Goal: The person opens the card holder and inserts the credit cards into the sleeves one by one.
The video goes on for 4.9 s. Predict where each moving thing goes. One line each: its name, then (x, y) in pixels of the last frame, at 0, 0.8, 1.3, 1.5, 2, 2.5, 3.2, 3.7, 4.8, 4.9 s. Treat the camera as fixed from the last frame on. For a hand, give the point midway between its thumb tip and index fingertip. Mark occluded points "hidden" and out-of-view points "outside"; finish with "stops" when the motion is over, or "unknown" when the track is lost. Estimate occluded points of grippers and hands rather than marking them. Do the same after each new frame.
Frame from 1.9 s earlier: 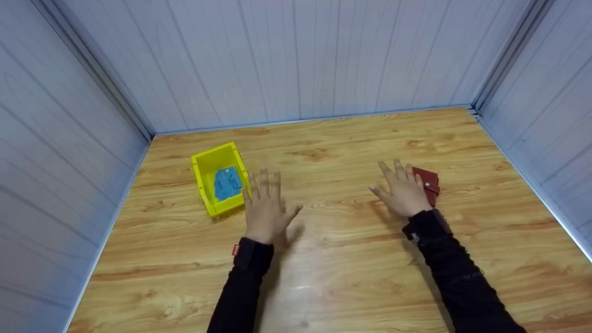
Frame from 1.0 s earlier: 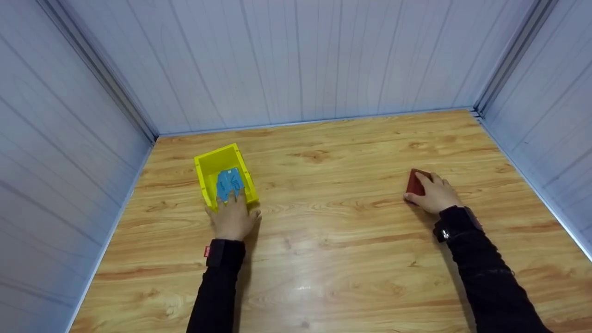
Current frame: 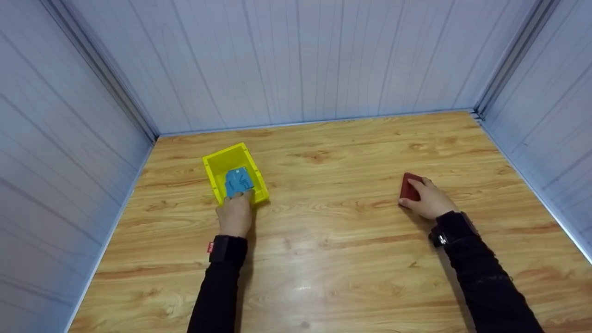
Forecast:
yellow plastic bin: (235, 176) (252, 174) (264, 174) (268, 173) (276, 172) (286, 171) (303, 169) (314, 169) (341, 171) (343, 171)
dark red card holder: (413, 191) (401, 199) (391, 205) (387, 208) (375, 212) (365, 220) (351, 230) (343, 236) (336, 245) (336, 245)
left hand: (248, 195) (263, 195) (275, 196) (278, 196) (286, 195) (294, 193) (310, 191) (319, 191) (345, 197) (347, 198)
right hand: (401, 187) (392, 198) (382, 204) (377, 207) (365, 213) (355, 222) (340, 233) (332, 240) (326, 248) (326, 248)

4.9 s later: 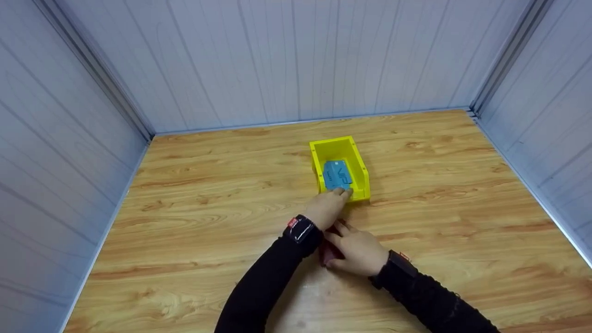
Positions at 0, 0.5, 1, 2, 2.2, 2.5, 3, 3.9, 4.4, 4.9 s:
yellow plastic bin: (339, 170) (349, 172) stops
left hand: (343, 196) (350, 201) (354, 199) (321, 203) (321, 221) (324, 244) (325, 248) stops
right hand: (322, 247) (321, 249) (321, 249) (333, 226) (336, 230) (334, 238) (328, 239) (332, 231) (356, 229) (364, 238)

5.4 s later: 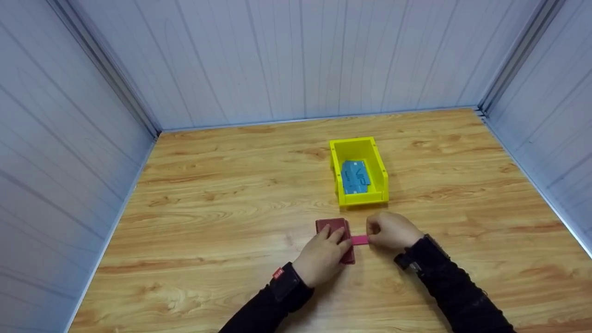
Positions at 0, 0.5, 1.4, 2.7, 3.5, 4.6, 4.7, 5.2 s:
dark red card holder: (335, 240) (335, 238) (325, 240) (321, 242) stops
left hand: (345, 249) (352, 251) (304, 243) (303, 248) stops
right hand: (369, 237) (368, 238) (369, 238) (354, 190) (346, 159) (349, 175) stops

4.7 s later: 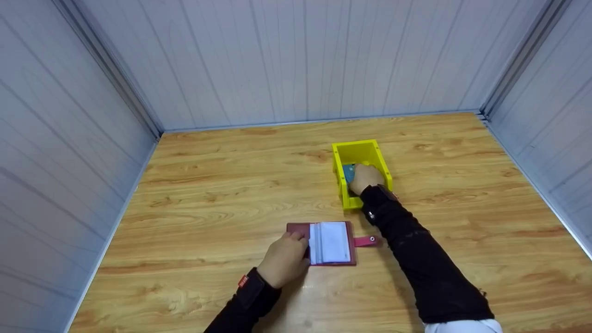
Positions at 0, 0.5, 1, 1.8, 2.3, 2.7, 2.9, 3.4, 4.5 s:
blue VIP card: (350, 173) (350, 173) (353, 174) (342, 177) (328, 220) (328, 230) (328, 231) (328, 231) (317, 230)
left hand: (303, 251) (303, 252) (303, 251) (303, 252) (303, 250) (303, 251) (304, 250) (314, 224) (303, 219)
right hand: (352, 177) (354, 180) (359, 177) (347, 172) (333, 216) (333, 226) stops

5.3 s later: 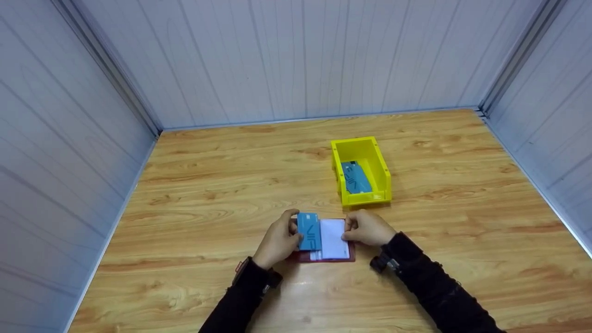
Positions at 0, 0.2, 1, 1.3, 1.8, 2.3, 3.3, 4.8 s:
blue VIP card: (309, 231) (310, 232) (317, 240) (321, 239) (329, 238) stops
left hand: (297, 221) (298, 221) (304, 231) (309, 229) (316, 227) (320, 230) (304, 233) (304, 238)
right hand: (343, 234) (343, 235) (344, 234) (344, 234) (345, 234) (345, 235) (344, 234) (351, 173)

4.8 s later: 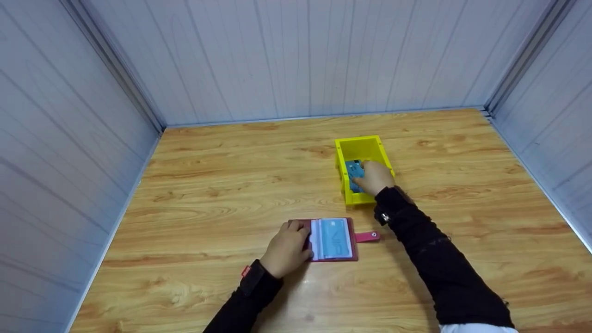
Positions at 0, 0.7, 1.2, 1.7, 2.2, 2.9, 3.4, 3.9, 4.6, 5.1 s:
blue VIP card: (356, 176) (355, 175) (357, 173) (358, 171) (353, 176) (350, 220) (353, 223) stops
left hand: (306, 237) (306, 238) (306, 238) (306, 239) (307, 239) (307, 239) (306, 239) (328, 234) (339, 238) (335, 236)
right hand: (354, 172) (356, 184) (360, 178) (362, 163) (357, 171) (353, 215) stops

